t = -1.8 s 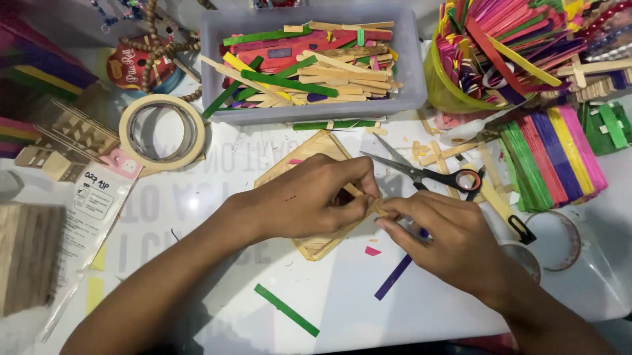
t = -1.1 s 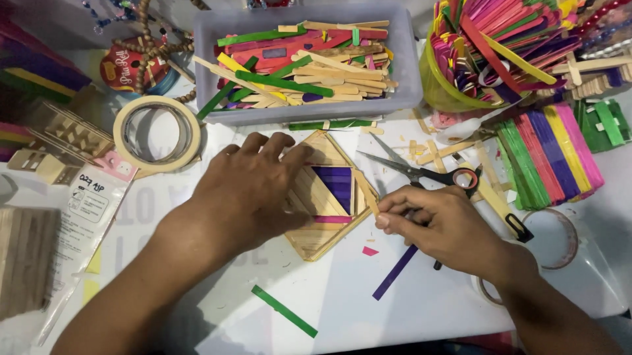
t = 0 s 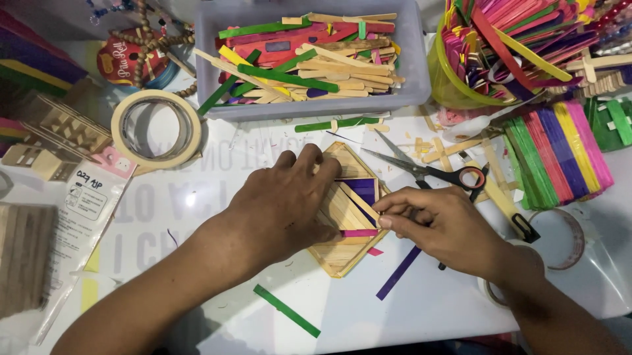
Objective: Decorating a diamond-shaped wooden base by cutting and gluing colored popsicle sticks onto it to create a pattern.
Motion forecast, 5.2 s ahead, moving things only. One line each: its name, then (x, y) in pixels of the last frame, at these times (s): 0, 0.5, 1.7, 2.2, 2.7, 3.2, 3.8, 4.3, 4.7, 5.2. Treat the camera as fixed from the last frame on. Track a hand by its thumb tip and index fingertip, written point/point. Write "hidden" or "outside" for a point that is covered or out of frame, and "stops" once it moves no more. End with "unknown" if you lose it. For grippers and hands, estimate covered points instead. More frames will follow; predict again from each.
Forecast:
diamond-shaped popsicle stick base: (338, 209) (338, 207) (339, 207) (340, 207) (340, 206) (341, 206) (339, 205) (335, 208) (337, 207) (365, 200)
short plain wooden stick piece: (359, 202) (359, 200) (357, 205) (358, 205) (359, 204) (359, 204) (358, 202) (356, 203) (363, 210) (383, 226)
left hand: (334, 234)/(329, 181) (336, 235)/(330, 173) (337, 235)/(328, 175) (337, 234)/(324, 177) (336, 234)/(325, 176) (336, 234)/(324, 179) (339, 228)/(330, 170) (331, 168)/(309, 165) (351, 197)/(324, 165) (367, 231)/(352, 164)
right hand: (382, 223)/(375, 210) (381, 220)/(375, 209) (380, 228)/(371, 215) (382, 233)/(370, 215) (381, 232)/(368, 209) (380, 234)/(369, 211) (385, 231)/(373, 223) (376, 235)/(373, 226) (379, 238)/(380, 230) (393, 234)/(415, 217)

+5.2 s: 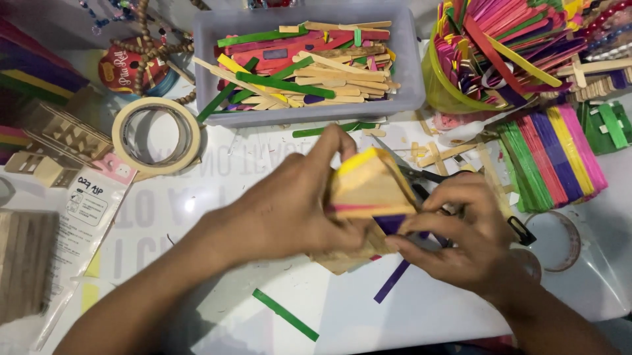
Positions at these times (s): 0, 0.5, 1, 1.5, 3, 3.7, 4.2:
diamond-shaped popsicle stick base: (363, 205) (389, 214) (393, 210) (386, 205) (395, 207) (337, 208) (324, 223)
short plain wooden stick piece: (381, 231) (386, 229) (391, 226) (395, 224) (393, 234) (406, 226) (404, 222)
left hand: (365, 236)/(350, 170) (380, 258)/(369, 198) (393, 253)/(367, 189) (382, 228)/(377, 163) (379, 236)/(392, 176) (344, 217)/(351, 165) (403, 221)/(399, 212)
right hand: (391, 238)/(412, 222) (402, 258)/(423, 197) (403, 252)/(422, 190) (406, 233)/(421, 172) (400, 242)/(416, 235) (412, 223)/(411, 224) (404, 222)/(411, 223)

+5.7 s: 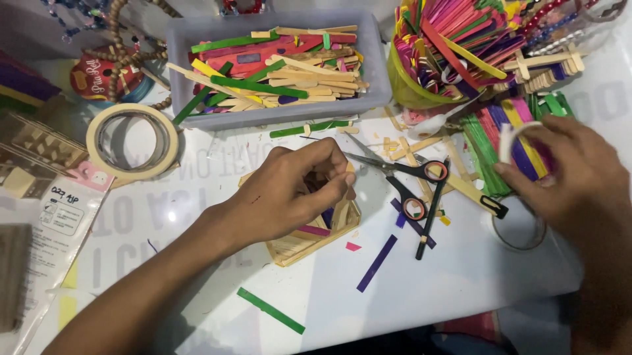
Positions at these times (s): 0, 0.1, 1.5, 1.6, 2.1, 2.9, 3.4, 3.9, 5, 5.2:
short plain wooden stick piece: (346, 192) (345, 195) (332, 177) (333, 180) (338, 185) (341, 185) (341, 188) (339, 188) (339, 187) (343, 193)
black-handled scissors: (392, 169) (392, 169) (379, 182) stops
left hand: (348, 179)/(337, 183) (350, 177)/(340, 181) (345, 162)/(348, 164) (346, 165)/(351, 167) (349, 169)/(350, 173) (350, 171)/(352, 180) (350, 172)/(351, 179) (348, 173)/(350, 182) (350, 172)/(350, 181) (356, 180)/(357, 186)
right hand: (502, 178)/(533, 129) (476, 174)/(502, 154) (396, 247)/(367, 184) (394, 249)/(366, 187) (391, 255)/(365, 197) (390, 259)/(373, 209) (386, 260)/(380, 219) (380, 261)/(373, 211) (381, 261)/(368, 200) (385, 254)/(369, 189)

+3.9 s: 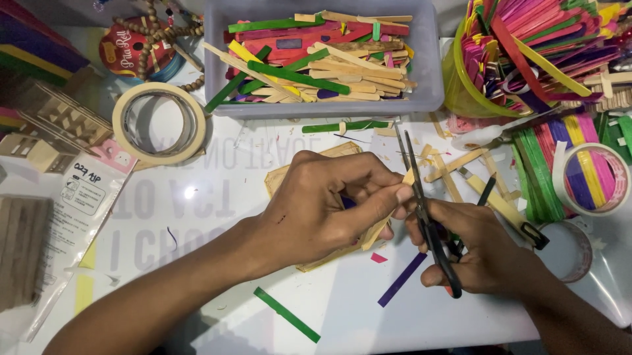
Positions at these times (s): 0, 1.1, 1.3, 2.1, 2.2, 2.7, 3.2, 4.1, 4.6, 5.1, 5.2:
diamond-shaped popsicle stick base: (330, 208) (330, 208) (330, 208) (330, 208) (330, 208) (330, 208) (330, 208) (327, 209) (355, 184) (406, 176) (410, 179)
short plain wooden stick piece: (389, 209) (389, 208) (394, 216) (379, 198) (374, 200) (372, 212) (384, 222) (375, 213) (405, 208) (411, 207) (412, 207)
black-handled scissors: (421, 205) (421, 203) (422, 203) (432, 199) (430, 197) (412, 193) (442, 238) stops
left hand: (404, 195)/(402, 202) (407, 195)/(402, 203) (412, 205)/(410, 209) (384, 177)/(381, 165) (379, 182)/(377, 170) (376, 192)/(368, 188) (386, 202)/(379, 196) (334, 215)/(303, 167) (356, 198)/(344, 159) (396, 214)/(374, 167) (406, 221)/(370, 175)
right hand: (412, 282)/(408, 225) (413, 283)/(404, 213) (414, 272)/(405, 201) (435, 250)/(441, 185) (427, 244)/(446, 220) (429, 219)/(425, 219) (392, 237)/(390, 237) (385, 235)/(381, 227) (412, 227)/(420, 213) (434, 214)/(441, 201) (437, 214)/(444, 201)

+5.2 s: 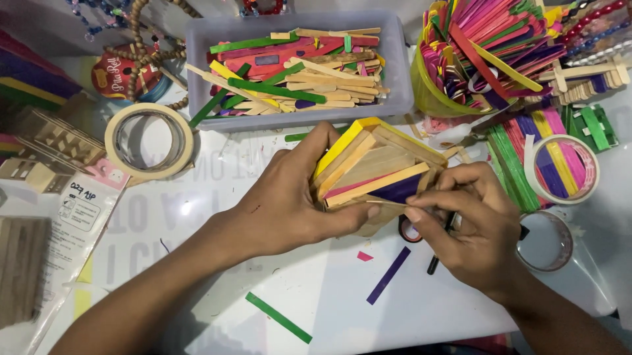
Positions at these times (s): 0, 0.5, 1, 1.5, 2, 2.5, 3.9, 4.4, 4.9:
short plain wooden stick piece: (387, 203) (390, 198) (392, 196) (393, 194) (393, 194) (395, 191) (395, 191) (397, 194) (393, 187)
left hand: (374, 214)/(339, 174) (379, 208)/(340, 174) (376, 200)/(345, 165) (363, 176)/(360, 147) (363, 178)/(356, 149) (361, 174)/(351, 149) (363, 172)/(362, 141) (362, 179)/(362, 145) (359, 172)/(363, 132)
right hand: (410, 209)/(415, 195) (410, 205)/(416, 191) (406, 211)/(419, 195) (413, 210)/(422, 190) (417, 205)/(418, 192) (422, 199)/(430, 195) (427, 210)/(428, 198) (430, 209)/(428, 201) (417, 217)/(421, 191)

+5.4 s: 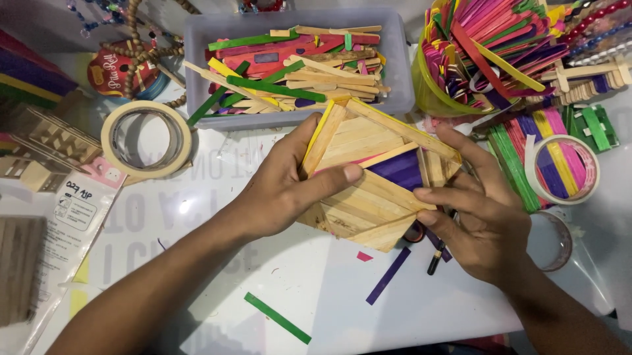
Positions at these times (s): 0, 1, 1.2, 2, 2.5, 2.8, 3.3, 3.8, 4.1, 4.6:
diamond-shaped popsicle stick base: (375, 174) (377, 176) (379, 175) (378, 181) (374, 183) (373, 182) (382, 185) (383, 186) (378, 183) (377, 193)
short plain wooden stick piece: (392, 186) (392, 190) (393, 192) (395, 199) (393, 199) (393, 198) (394, 208) hidden hidden hidden
left hand: (356, 171)/(361, 133) (352, 175)/(362, 133) (367, 189)/(365, 137) (367, 194)/(367, 142) (365, 190)/(365, 144) (364, 189)/(366, 142) (377, 211)/(380, 144) (376, 223)/(356, 183) (369, 214)/(349, 181) (370, 223)/(355, 185)
right hand: (425, 214)/(420, 194) (428, 207)/(419, 195) (426, 208)/(418, 196) (423, 222)/(425, 202) (431, 216)/(441, 175) (437, 220)/(435, 177) (423, 219)/(452, 170) (570, 149)/(553, 145) (494, 156)/(509, 125) (443, 152)/(475, 156)

